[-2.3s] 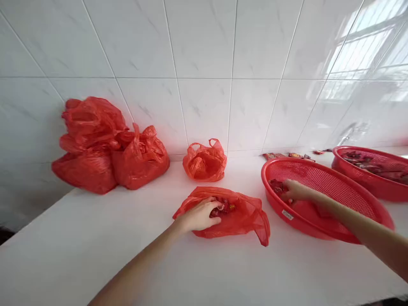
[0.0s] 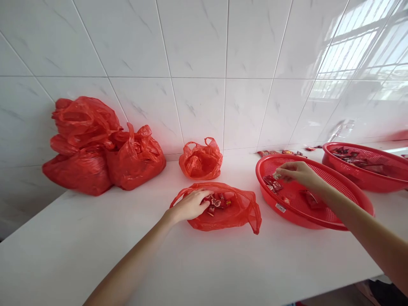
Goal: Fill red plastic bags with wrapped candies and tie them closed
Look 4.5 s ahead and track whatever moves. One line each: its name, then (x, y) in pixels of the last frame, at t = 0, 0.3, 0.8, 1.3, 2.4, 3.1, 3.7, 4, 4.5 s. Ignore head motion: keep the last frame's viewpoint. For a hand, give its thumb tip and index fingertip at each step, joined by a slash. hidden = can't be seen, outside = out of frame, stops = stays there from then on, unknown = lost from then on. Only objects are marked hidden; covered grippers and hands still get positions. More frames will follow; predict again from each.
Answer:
red plastic bag: (219, 207) (219, 207) (217, 206) (218, 206) (210, 218) (213, 191) (215, 224) (217, 233) (212, 226)
red wrapped candy: (278, 175) (236, 195) (216, 213) (216, 213) hidden hidden hidden hidden hidden
left hand: (208, 200)/(216, 195) (207, 200)/(217, 195) (208, 198)/(216, 191) (199, 196)/(198, 182) (228, 174)/(229, 160) (202, 174)/(213, 161) (217, 171)/(224, 160) (218, 189)/(226, 172) (215, 207)/(216, 203)
right hand: (273, 171)/(276, 175) (238, 200)/(234, 194) (244, 231)/(233, 212) (259, 208)/(254, 211) (221, 164)/(220, 154) (226, 155)/(223, 166) (219, 193)/(217, 194) (212, 185)/(212, 190) (217, 171)/(225, 180)

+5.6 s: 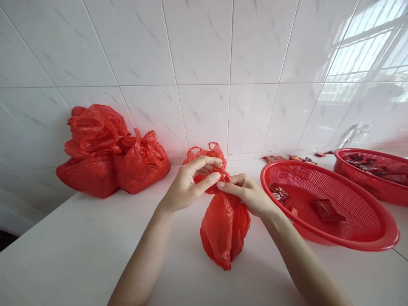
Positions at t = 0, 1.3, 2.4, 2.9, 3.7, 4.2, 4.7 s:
red plastic bag: (224, 225) (235, 211) (227, 210) (225, 207) (217, 203) (238, 211) (244, 220)
left hand: (220, 173)/(223, 167) (227, 199)/(233, 203) (234, 181)/(232, 187) (225, 170)/(222, 178) (213, 160)/(208, 169) (237, 188)/(234, 168) (253, 193)/(237, 201)
right hand: (218, 183)/(238, 196) (228, 170)/(225, 179) (231, 174)/(231, 181) (225, 182)/(218, 185) (224, 194)/(233, 209) (229, 172)/(236, 187) (239, 164)/(247, 181)

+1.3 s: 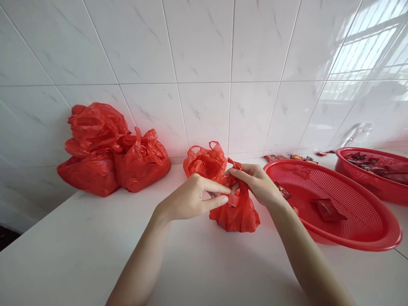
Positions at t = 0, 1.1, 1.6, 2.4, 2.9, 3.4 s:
red plastic bag: (235, 210) (228, 209) (225, 206) (217, 202) (238, 210) (244, 218)
left hand: (228, 198)/(234, 202) (235, 179)/(233, 186) (225, 168)/(222, 176) (213, 159)/(208, 168) (238, 186)/(235, 166) (254, 191)/(238, 199)
right hand: (229, 169)/(226, 177) (232, 173)/(232, 179) (226, 181)/(219, 183) (225, 193)/(234, 208) (230, 171)/(237, 186) (240, 163)/(248, 180)

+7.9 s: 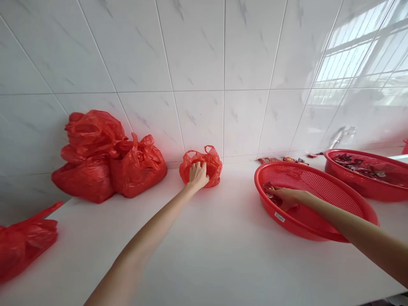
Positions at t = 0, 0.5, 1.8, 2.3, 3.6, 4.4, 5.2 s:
red plastic bag: (201, 168) (194, 166) (225, 188) (216, 203) (211, 226) (221, 234) (220, 227)
left hand: (207, 174)/(208, 165) (203, 160)/(201, 159) (209, 172)/(208, 167) (191, 176)/(191, 175) (190, 191)/(187, 197) (202, 225)/(199, 235) (190, 237)/(191, 241)
right hand: (280, 214)/(262, 190) (273, 194)/(260, 169) (234, 187)/(229, 186) (245, 213)/(246, 217) (228, 227)/(224, 223) (242, 255)/(230, 219) (246, 235)/(244, 231)

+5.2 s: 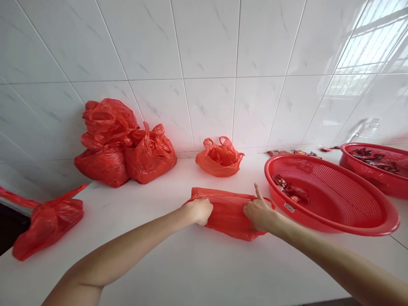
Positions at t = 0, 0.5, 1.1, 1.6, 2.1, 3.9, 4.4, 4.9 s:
handful of wrapped candies: (290, 189) (290, 189) (290, 189) (290, 189) (290, 189) (283, 185) stops
left hand: (200, 221)/(201, 225) (210, 215)/(213, 226) (205, 221)/(208, 214) (211, 229)/(213, 223) (217, 234)/(221, 218) (243, 269)/(248, 275) stops
right hand: (253, 223)/(252, 219) (254, 215)/(253, 223) (249, 225)/(247, 207) (247, 225)/(248, 216) (257, 234)/(250, 212) (287, 198)/(275, 188) (291, 197)/(276, 169) (287, 197)/(268, 181)

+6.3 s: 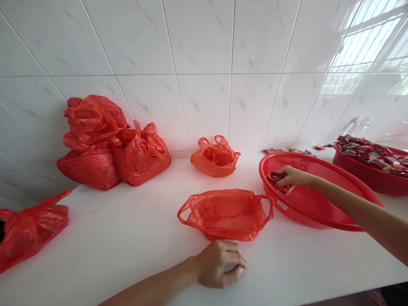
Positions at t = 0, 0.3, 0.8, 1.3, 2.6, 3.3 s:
handful of wrapped candies: (279, 181) (282, 170) (240, 202) (227, 212) (227, 206) (226, 203)
left hand: (241, 268)/(248, 275) (240, 267)/(248, 272) (230, 245)/(244, 242) (233, 251)/(245, 251) (225, 213)/(222, 196) (228, 188)/(224, 194)
right hand: (276, 188)/(279, 188) (278, 172)/(278, 174) (238, 217)/(239, 212) (238, 208)/(223, 207) (231, 203)/(224, 197) (232, 207)/(222, 197)

